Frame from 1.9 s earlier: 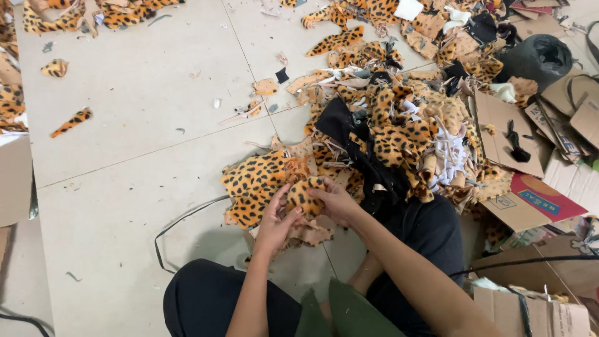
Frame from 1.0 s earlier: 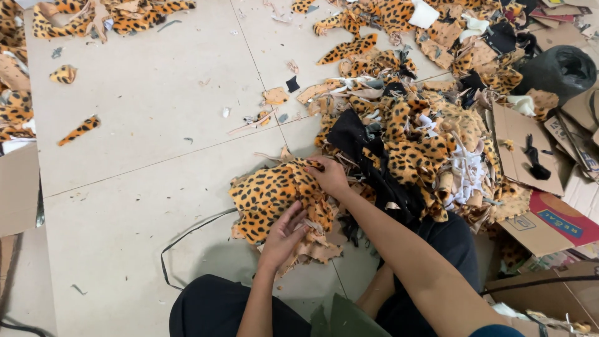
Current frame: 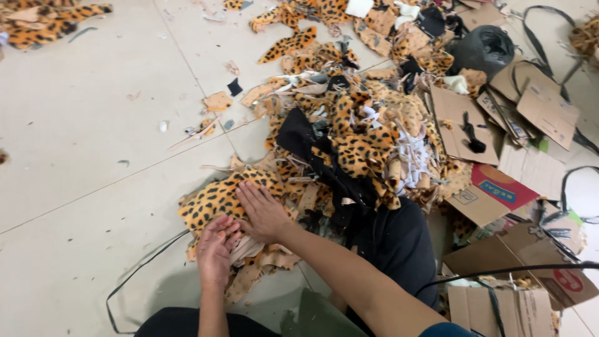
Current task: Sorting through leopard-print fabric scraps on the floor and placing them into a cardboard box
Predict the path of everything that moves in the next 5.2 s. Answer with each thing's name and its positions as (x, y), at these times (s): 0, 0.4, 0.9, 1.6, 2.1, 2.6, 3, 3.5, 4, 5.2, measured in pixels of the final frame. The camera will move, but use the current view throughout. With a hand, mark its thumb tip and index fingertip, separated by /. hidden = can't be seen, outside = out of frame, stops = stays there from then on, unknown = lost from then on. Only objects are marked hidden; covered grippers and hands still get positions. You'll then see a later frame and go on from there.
large leopard-print fabric scrap: (362, 153) (362, 153) (364, 150) (370, 158) (382, 156) (374, 154) (364, 149) (371, 149) (379, 139) (353, 159)
left hand: (223, 230)/(225, 217) (216, 232)/(219, 216) (216, 232)/(220, 217) (356, 153)/(351, 160) (367, 135)/(366, 141) (343, 162)/(339, 154) (346, 117)/(334, 119) (353, 120)/(363, 109) (355, 119)/(347, 117) (336, 149)/(332, 139)
right hand: (235, 221)/(237, 190) (303, 167)/(297, 168) (355, 141)/(357, 141) (376, 151)/(377, 145) (377, 152)/(386, 124) (384, 138)/(387, 140) (393, 147)/(397, 140) (379, 139)/(356, 135) (373, 125)/(379, 127) (361, 163)/(353, 149)

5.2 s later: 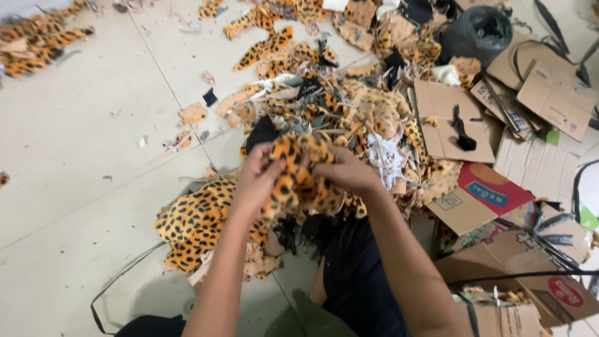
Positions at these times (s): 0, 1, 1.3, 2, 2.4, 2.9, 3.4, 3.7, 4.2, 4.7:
large leopard-print fabric scrap: (299, 173) (271, 229) (261, 254) (232, 230) (226, 221) (230, 220) (221, 217) stops
small leopard-print fabric strip: hidden hidden hidden hidden hidden hidden hidden hidden (252, 219) (243, 235)
left hand: (284, 163)/(281, 153) (266, 234)/(258, 215) (260, 260)/(266, 242) (214, 250)/(212, 246) (204, 246)/(196, 229) (214, 249)/(211, 242) (207, 242)/(201, 233) (211, 242)/(207, 228) (212, 241)/(207, 229) (244, 249)/(236, 235)
right hand: (306, 178)/(300, 163) (286, 217)/(271, 202) (262, 237)/(241, 218) (240, 215)/(243, 212) (240, 211)/(249, 206) (245, 216)/(247, 202) (217, 240)/(210, 215) (218, 241)/(212, 217) (247, 221)/(242, 209) (253, 228)/(252, 222)

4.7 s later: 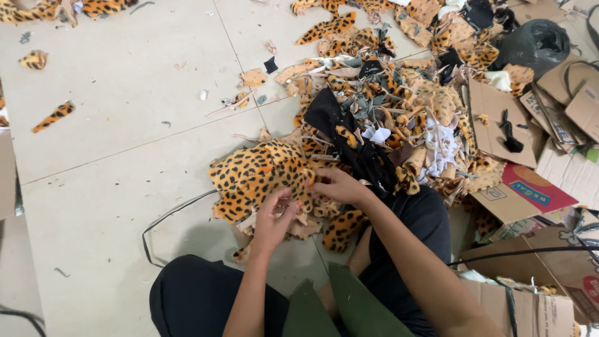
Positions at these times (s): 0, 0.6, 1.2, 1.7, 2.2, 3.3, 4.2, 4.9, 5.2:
small leopard-print fabric strip: (301, 190) (248, 213) (252, 207) (257, 206) (265, 201) (265, 201) hidden hidden hidden
leopard-print fabric scrap: hidden hidden hidden hidden (322, 203) (322, 203) (276, 210) (252, 216) (253, 215)
left hand: (300, 204)/(291, 191) (245, 208)/(236, 214) (230, 215)/(223, 207) (238, 216)/(242, 213) (250, 207)/(255, 196) (258, 199)/(261, 193) (273, 217)/(271, 207) (233, 217)/(231, 209) (237, 213)/(232, 206)
right hand: (309, 187)/(305, 183) (265, 225)/(271, 223) (276, 197)/(277, 197) (277, 197)/(282, 191) (265, 204)/(258, 182) (313, 198)/(325, 191) (289, 195)/(280, 192) (283, 208)/(287, 202) (283, 205)/(287, 196)

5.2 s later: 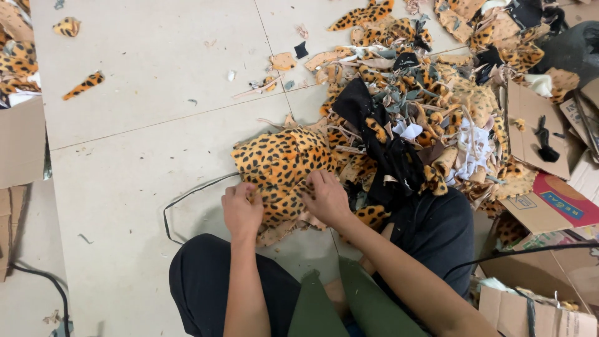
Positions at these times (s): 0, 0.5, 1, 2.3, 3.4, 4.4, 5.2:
leopard-print fabric scrap: (281, 200) (294, 191) (294, 191) (294, 191) (294, 191) (294, 191) hidden
leopard-print fabric scrap: hidden hidden hidden (359, 226) (338, 214) (317, 216) (306, 196)
left hand: (258, 198)/(253, 190) (282, 202)/(283, 187) (287, 202)/(287, 174) (278, 187)/(275, 171) (328, 198)/(330, 195) (310, 213)/(312, 214) (295, 195)/(286, 187)
right hand: (304, 194)/(309, 185) (289, 198)/(286, 175) (287, 198)/(285, 175) (320, 175)/(316, 170) (341, 209)/(339, 208) (332, 212)/(334, 215) (326, 188)/(331, 178)

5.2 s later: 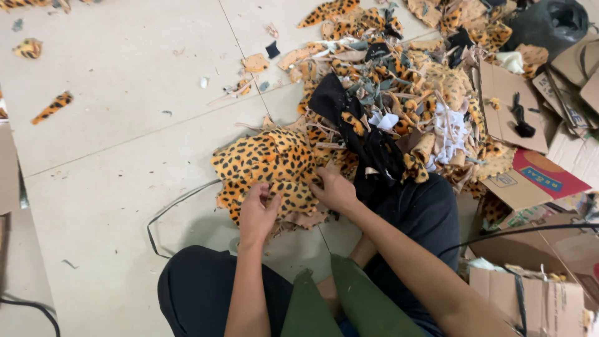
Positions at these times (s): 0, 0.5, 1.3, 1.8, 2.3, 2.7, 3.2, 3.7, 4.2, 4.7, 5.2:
leopard-print fabric scrap: (292, 196) (290, 196) (279, 186) stops
black fabric piece: (331, 100) (331, 100) (331, 100) (331, 100) (331, 100) (331, 100) (331, 100) (335, 102) (333, 99) (343, 96) (338, 101)
left hand: (278, 195)/(268, 189) (271, 200)/(271, 197) (268, 199)/(251, 175) (270, 194)/(252, 166) (270, 192)/(256, 168) (272, 198)/(263, 171) stops
right hand: (309, 185)/(314, 175) (310, 185)/(314, 169) (277, 206)/(275, 179) (276, 206)/(274, 179) (274, 197)/(272, 171) (275, 197)/(273, 172) (309, 180)/(305, 160) (343, 161)/(346, 151) (318, 167)/(312, 146) (355, 140)/(358, 136) (348, 176)/(344, 157)

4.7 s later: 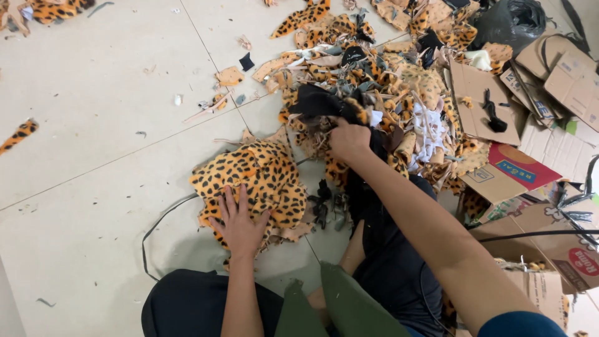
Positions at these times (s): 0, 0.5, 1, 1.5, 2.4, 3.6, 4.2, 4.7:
left hand: (267, 210)/(243, 185) (267, 210)/(243, 185) (268, 210)/(242, 185) (266, 212)/(241, 190) (265, 210)/(242, 188) (268, 207)/(242, 186) (259, 210)/(238, 194) (355, 195)/(352, 185)
right hand: (335, 146)/(338, 141) (331, 183)/(326, 164) (322, 202)/(313, 185) (294, 150)/(297, 151) (314, 141)/(303, 135) (305, 202)/(305, 169) (399, 145)/(396, 147) (400, 159)/(417, 138)

